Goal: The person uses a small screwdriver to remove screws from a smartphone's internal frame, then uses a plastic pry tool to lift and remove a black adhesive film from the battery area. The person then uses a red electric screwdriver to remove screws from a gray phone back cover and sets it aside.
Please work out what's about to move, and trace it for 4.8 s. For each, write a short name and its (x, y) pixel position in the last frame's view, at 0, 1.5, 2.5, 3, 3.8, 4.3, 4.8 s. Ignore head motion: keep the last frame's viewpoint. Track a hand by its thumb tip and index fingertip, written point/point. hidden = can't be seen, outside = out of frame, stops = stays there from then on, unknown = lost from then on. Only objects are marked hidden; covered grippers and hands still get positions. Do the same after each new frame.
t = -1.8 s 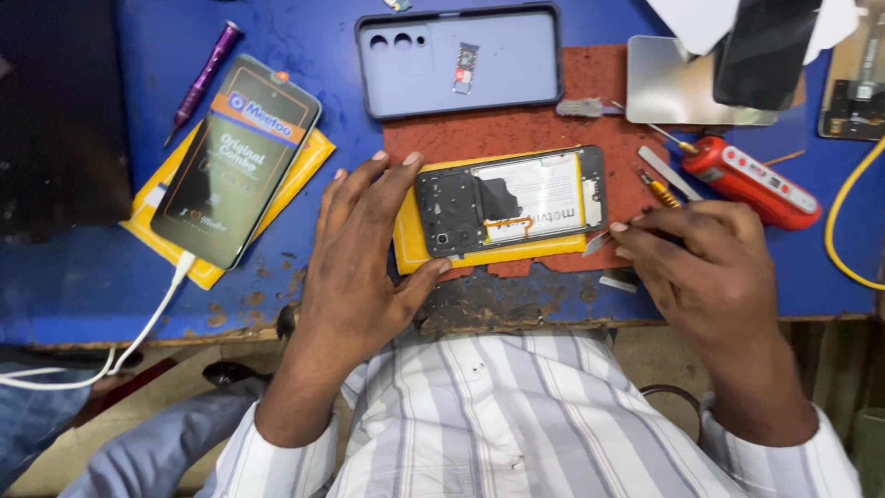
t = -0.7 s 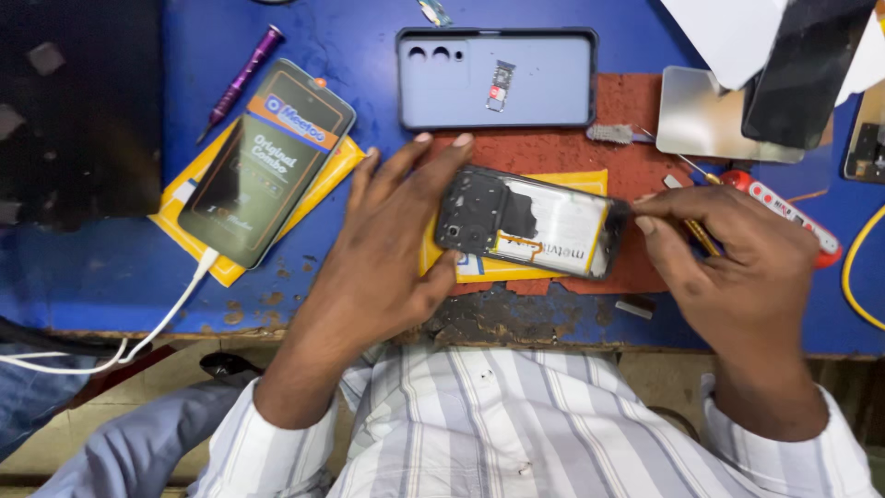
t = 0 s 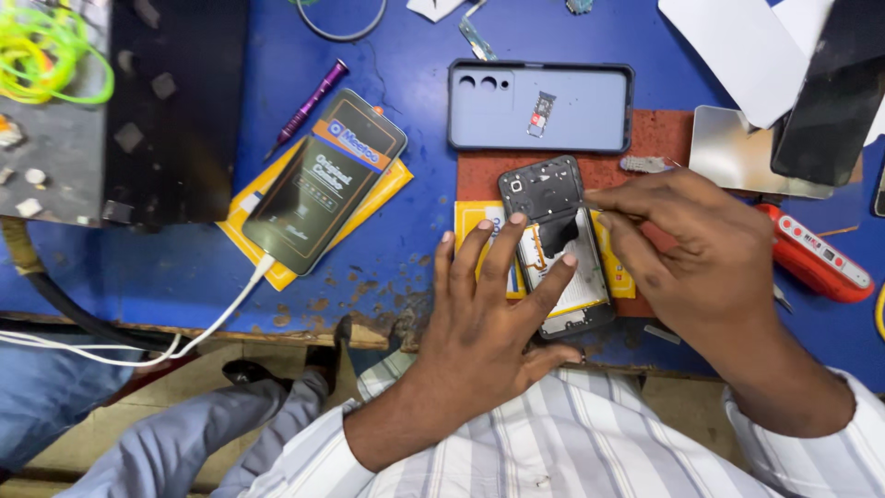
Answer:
opened smartphone with exposed battery: (556, 248) (551, 245) (551, 238) stops
left hand: (574, 352)/(569, 261) (533, 340)/(542, 284) (531, 332)/(541, 279) (530, 330)/(542, 277) (534, 331)/(539, 278) (530, 330)/(538, 276) (528, 326)/(506, 281)
right hand: (611, 216)/(598, 187) (536, 179)/(538, 160) (536, 175)/(536, 158) (530, 179)/(530, 162) (526, 231)/(530, 211) (528, 215)/(532, 203) (530, 254)/(531, 235)

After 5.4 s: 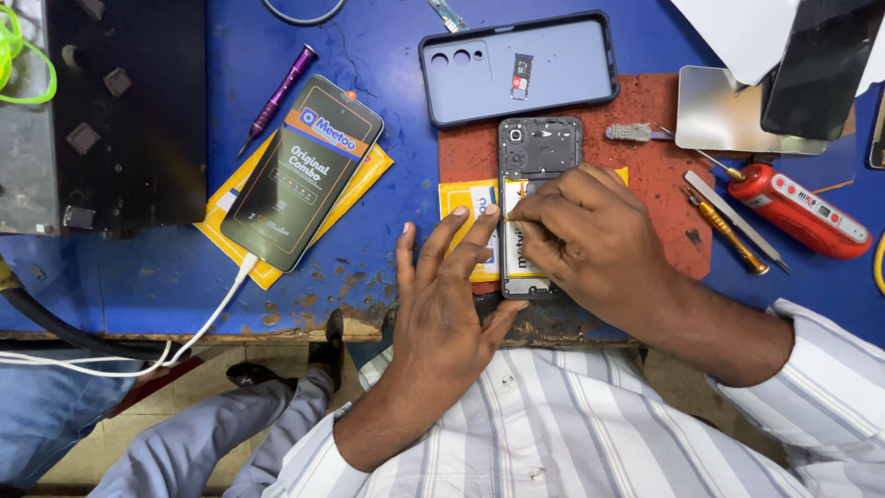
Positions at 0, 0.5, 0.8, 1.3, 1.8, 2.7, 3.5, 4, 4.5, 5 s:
opened smartphone with exposed battery: (541, 208) (544, 208) (546, 209) (547, 210) (547, 207) (552, 212) (556, 210) stops
left hand: (520, 303)/(485, 248) (523, 310)/(487, 232) (521, 311)/(488, 228) (525, 314)/(491, 224) (525, 311)/(489, 210) (520, 313)/(495, 214) stops
right hand: (520, 230)/(522, 213) (525, 266)/(522, 245) (529, 272)/(523, 249) (529, 274)/(528, 256) (525, 261)/(524, 243) (531, 292)/(526, 274) (533, 296)/(530, 281) (531, 283)/(530, 266) (534, 269)/(533, 256) (530, 283)/(530, 266)

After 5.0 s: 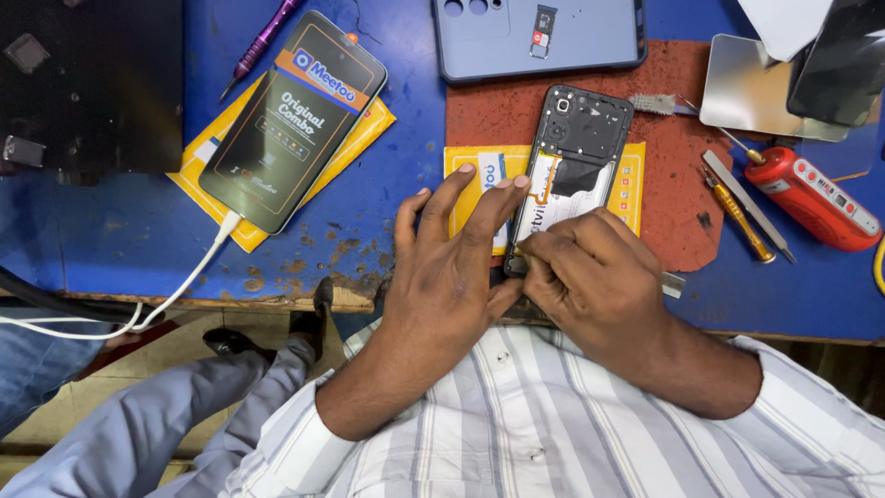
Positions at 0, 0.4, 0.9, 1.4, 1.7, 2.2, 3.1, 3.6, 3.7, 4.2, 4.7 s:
small thin metal blade: hidden hidden hidden hidden hidden hidden hidden hidden hidden (618, 211) (592, 185)
left hand: (521, 285)/(511, 182) (519, 287)/(513, 186) (522, 284)/(515, 177) (523, 285)/(517, 177) (522, 286)/(514, 181) (530, 286)/(519, 179) (534, 287)/(520, 179) (526, 282)/(520, 179) (528, 283)/(523, 181) (584, 296)/(536, 195) (504, 265)/(519, 151)
right hand: (532, 259)/(534, 242) (534, 267)/(534, 252) (532, 252)/(538, 240) (534, 246)/(539, 233) (536, 243)/(542, 230) (546, 227)/(551, 212) (545, 231)/(551, 220) (533, 278)/(530, 261) (536, 290)/(533, 268) (635, 205)/(636, 194) (611, 193)/(617, 161)

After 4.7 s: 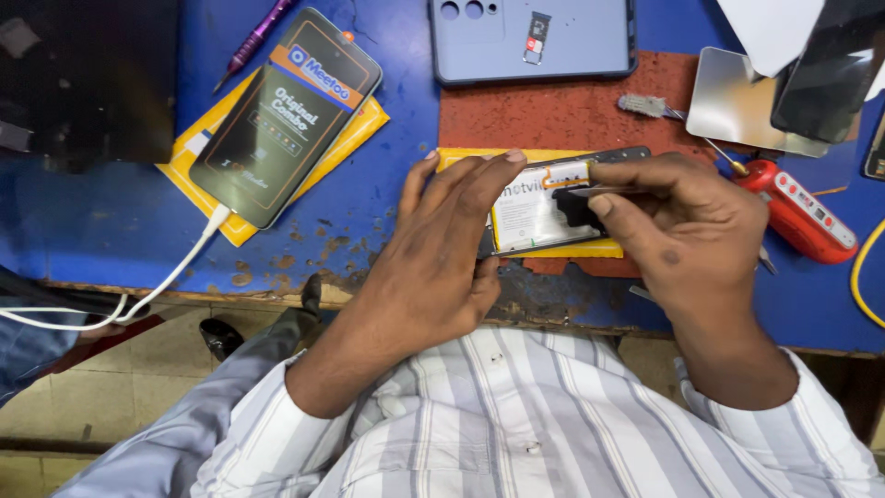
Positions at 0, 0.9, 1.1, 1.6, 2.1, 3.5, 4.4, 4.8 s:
opened smartphone with exposed battery: (564, 203) (554, 201) (556, 203) (557, 203) (560, 209) (535, 193) (537, 198) (535, 201)
purple toothbrush: (675, 113) hidden hidden hidden hidden (649, 109) (638, 93) (678, 11)
left hand: (493, 267)/(510, 154) (483, 261)/(454, 147) (484, 264)/(454, 146) (486, 267)/(457, 146) (485, 265)/(464, 149) (470, 264)/(456, 167) (478, 266)/(465, 169) (490, 276)/(453, 170)
right hand: (599, 199)/(606, 167) (490, 223)/(491, 208) (492, 233)/(490, 215) (495, 239)/(492, 221) (517, 271)/(499, 248) (653, 114)/(657, 96) (649, 107)/(660, 90) (674, 32)/(659, 21)

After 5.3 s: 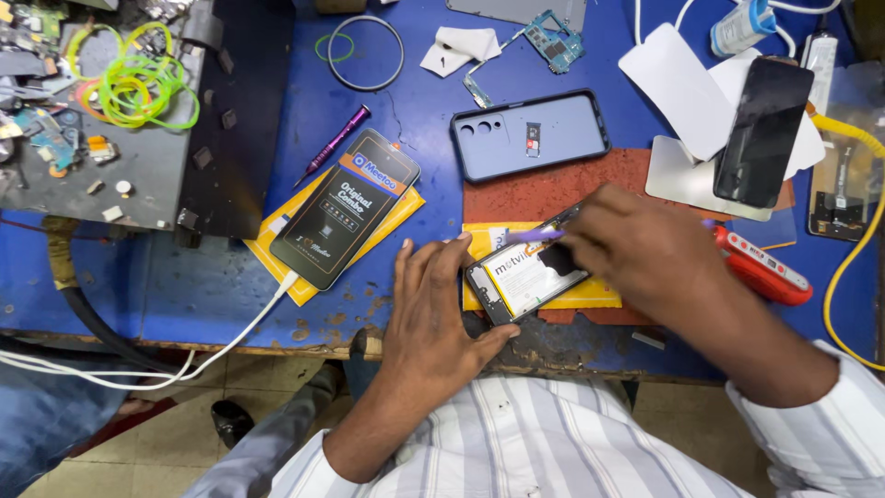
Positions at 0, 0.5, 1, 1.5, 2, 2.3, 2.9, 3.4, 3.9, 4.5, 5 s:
opened smartphone with exposed battery: (535, 266) (541, 262) (542, 261) (543, 264) (545, 260) (545, 262) (549, 262) (543, 258) (539, 259) (540, 257) (559, 261)
purple toothbrush: (602, 231) (626, 221) (684, 203) (673, 269) (562, 339) (701, 294) (550, 296) (596, 331) (660, 284) (695, 312) (673, 294)
left hand: (514, 334)/(462, 239) (512, 336)/(462, 242) (506, 334)/(466, 239) (506, 336)/(465, 246) (502, 336)/(474, 251) (503, 334)/(473, 246) (501, 335)/(468, 241) (498, 333)/(462, 238) (492, 330)/(458, 236) (502, 336)/(466, 248) (559, 392)/(549, 320)
right hand: (569, 248)/(575, 238) (597, 224)/(608, 214) (646, 201)/(659, 196) (653, 266)/(669, 261) (558, 352)/(560, 336) (672, 283)/(687, 283) (524, 307)/(525, 292) (591, 340)/(600, 330) (650, 279)/(663, 278) (682, 300)/(697, 298) (555, 313)/(588, 239)

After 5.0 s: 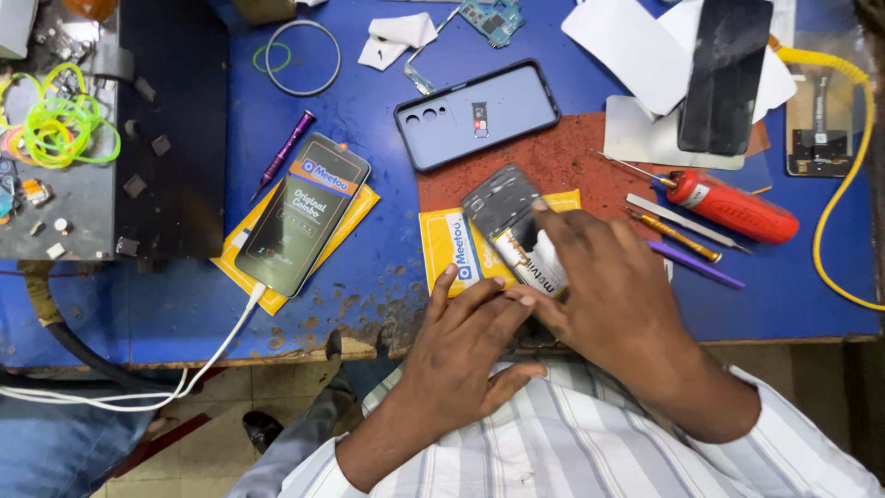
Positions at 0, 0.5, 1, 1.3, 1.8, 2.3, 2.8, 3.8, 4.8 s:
opened smartphone with exposed battery: (523, 238) (500, 247) stops
gray phone back cover: hidden outside outside outside outside (517, 41) (491, 139) (445, 314) (453, 303)
red electric screwdriver: (730, 208) (730, 208) (730, 208) (730, 208) (730, 208) (730, 208) (730, 208) (708, 243) (555, 304)
left hand: (539, 369)/(519, 298) (433, 288)/(423, 262) (417, 276)/(404, 251) (419, 282)/(407, 251) (415, 279)/(407, 254) (391, 268)/(373, 216) (512, 374)/(523, 294) (440, 278)/(461, 220) (449, 274)/(459, 207)
right hand: (529, 290)/(550, 212) (517, 282)/(495, 199) unknown

